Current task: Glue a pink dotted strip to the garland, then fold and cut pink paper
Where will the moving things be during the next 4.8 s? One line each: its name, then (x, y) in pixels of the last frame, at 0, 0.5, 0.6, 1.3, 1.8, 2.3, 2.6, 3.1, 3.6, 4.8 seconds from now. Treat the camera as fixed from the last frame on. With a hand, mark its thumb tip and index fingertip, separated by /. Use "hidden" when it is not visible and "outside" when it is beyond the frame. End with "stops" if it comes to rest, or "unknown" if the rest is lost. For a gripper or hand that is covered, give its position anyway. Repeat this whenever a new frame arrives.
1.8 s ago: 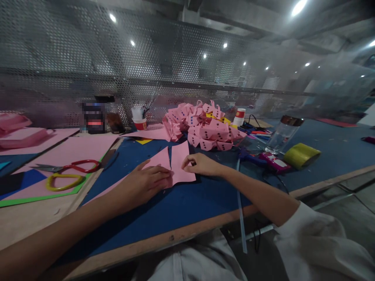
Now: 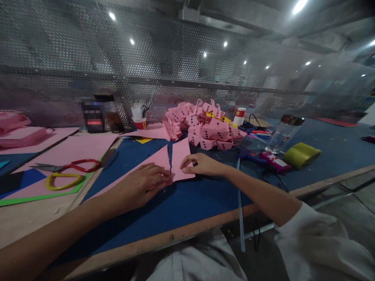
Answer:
folded pink paper triangle: (151, 165) (151, 165) (151, 165) (152, 166) (151, 166) (150, 167) (148, 177) stops
plain pink paper strip: (182, 159) (182, 159) (182, 159) (181, 157) (181, 157) (185, 156) (178, 153) (142, 150) (98, 150) (156, 149)
left hand: (166, 184)/(175, 183) (163, 185)/(174, 183) (163, 185)/(175, 183) (159, 185)/(174, 184) (158, 184)/(173, 184) (162, 183)/(171, 184) (159, 160)/(168, 157) (131, 149)/(131, 137) (89, 144)/(87, 132) (138, 149)/(143, 142)
right hand: (183, 171)/(181, 169) (186, 174)/(182, 173) (186, 174)/(182, 173) (187, 177)/(183, 176) (188, 177)/(183, 175) (187, 164)/(181, 165) (183, 169)/(174, 173) (166, 169)/(156, 172) (174, 166)/(167, 168) (179, 137)/(174, 135)

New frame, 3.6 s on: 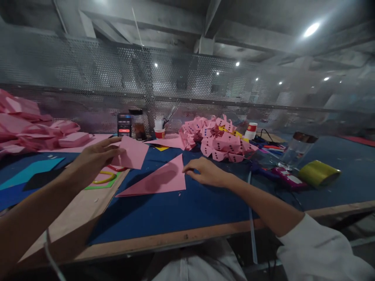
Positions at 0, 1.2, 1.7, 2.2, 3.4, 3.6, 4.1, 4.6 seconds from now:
plain pink paper strip: (130, 153) (174, 156) (161, 137) (163, 140) stops
left hand: (128, 148)/(126, 138) (161, 155)/(164, 149) (139, 136)/(138, 133) (159, 157)/(163, 155) (162, 170)/(165, 167) (162, 171)/(165, 164) (167, 167)/(168, 163) (167, 157)/(171, 159)
right hand: (189, 172)/(182, 173) (195, 147)/(190, 145) (179, 131)/(174, 130) (167, 134)/(169, 133) (180, 186)/(176, 175) (182, 193)/(178, 179) (188, 172)/(183, 173) (197, 157)/(193, 156)

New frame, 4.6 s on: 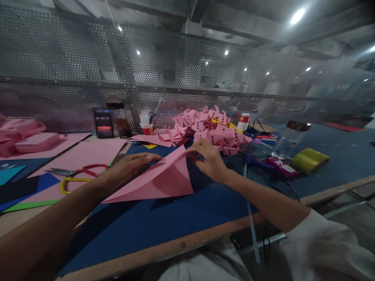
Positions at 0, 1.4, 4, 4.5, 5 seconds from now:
folded pink paper triangle: (163, 180) (167, 182) (164, 198) (169, 193) (169, 193)
scissors with red and yellow handles: (77, 175) (77, 175) (85, 162) (140, 140) (159, 151)
left hand: (155, 157)/(161, 158) (159, 169)/(161, 159) (164, 173)/(165, 172) (157, 157)/(161, 156) (165, 170)/(167, 176)
right hand: (190, 155)/(186, 153) (189, 151)/(191, 151) (97, 162)/(105, 155) (152, 145)/(159, 141) (182, 151)/(182, 146)

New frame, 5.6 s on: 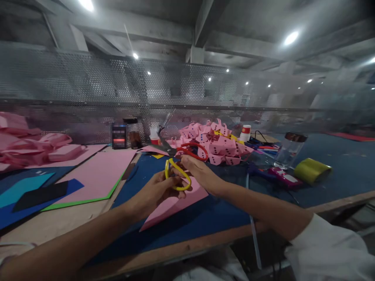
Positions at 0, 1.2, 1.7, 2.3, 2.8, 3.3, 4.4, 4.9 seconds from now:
folded pink paper triangle: (176, 200) (184, 188) (167, 179) (160, 190) (165, 187) stops
scissors with red and yellow handles: (178, 158) (217, 154) (222, 149) (222, 149) (219, 152) (208, 165) (208, 166) (210, 163)
left hand: (184, 175)/(187, 178) (170, 208)/(170, 193) (142, 174)/(141, 173) (138, 183)/(137, 187) (166, 180)/(165, 180) (212, 178)/(210, 184) (211, 180)/(206, 187) (211, 182)/(210, 186)
right hand: (183, 159)/(175, 165) (212, 150)/(209, 156) (220, 145)/(214, 151) (219, 145)/(212, 150) (216, 149)/(210, 154) (206, 161)/(199, 168) (208, 157)/(197, 166) (208, 156)/(200, 167)

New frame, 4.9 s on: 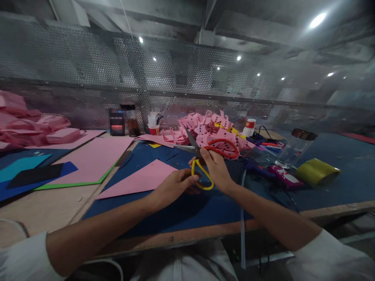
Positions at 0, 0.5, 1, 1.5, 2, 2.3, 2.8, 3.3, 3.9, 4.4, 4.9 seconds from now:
folded pink paper triangle: (149, 178) (151, 178) (154, 177) (154, 175) (154, 181) (153, 185) (151, 183) (150, 180) (148, 175) (152, 182) (150, 185)
scissors with red and yellow handles: (203, 156) (209, 154) (207, 156) (214, 154) (212, 164) (212, 166) (212, 171) (212, 173) (211, 179) (209, 182) (208, 182)
left hand: (203, 176)/(202, 181) (149, 185)/(149, 178) (152, 184)/(153, 171) (151, 180)/(147, 158) unknown
right hand: (202, 149)/(193, 160) (206, 145)/(198, 156) (203, 147)/(198, 158) (207, 145)/(204, 157) (205, 162)/(213, 172) (205, 165)/(213, 174) (205, 170)/(214, 178) (207, 173)/(215, 179) (205, 180)/(214, 187) (202, 183)/(212, 193) (202, 182)/(211, 191)

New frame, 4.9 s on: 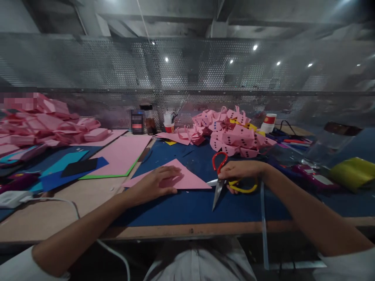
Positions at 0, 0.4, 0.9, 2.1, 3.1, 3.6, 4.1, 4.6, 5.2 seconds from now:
left hand: (177, 191)/(184, 173) (179, 189)/(185, 176) (179, 189)/(184, 175) (182, 188)/(186, 175) (182, 181)/(191, 174) stops

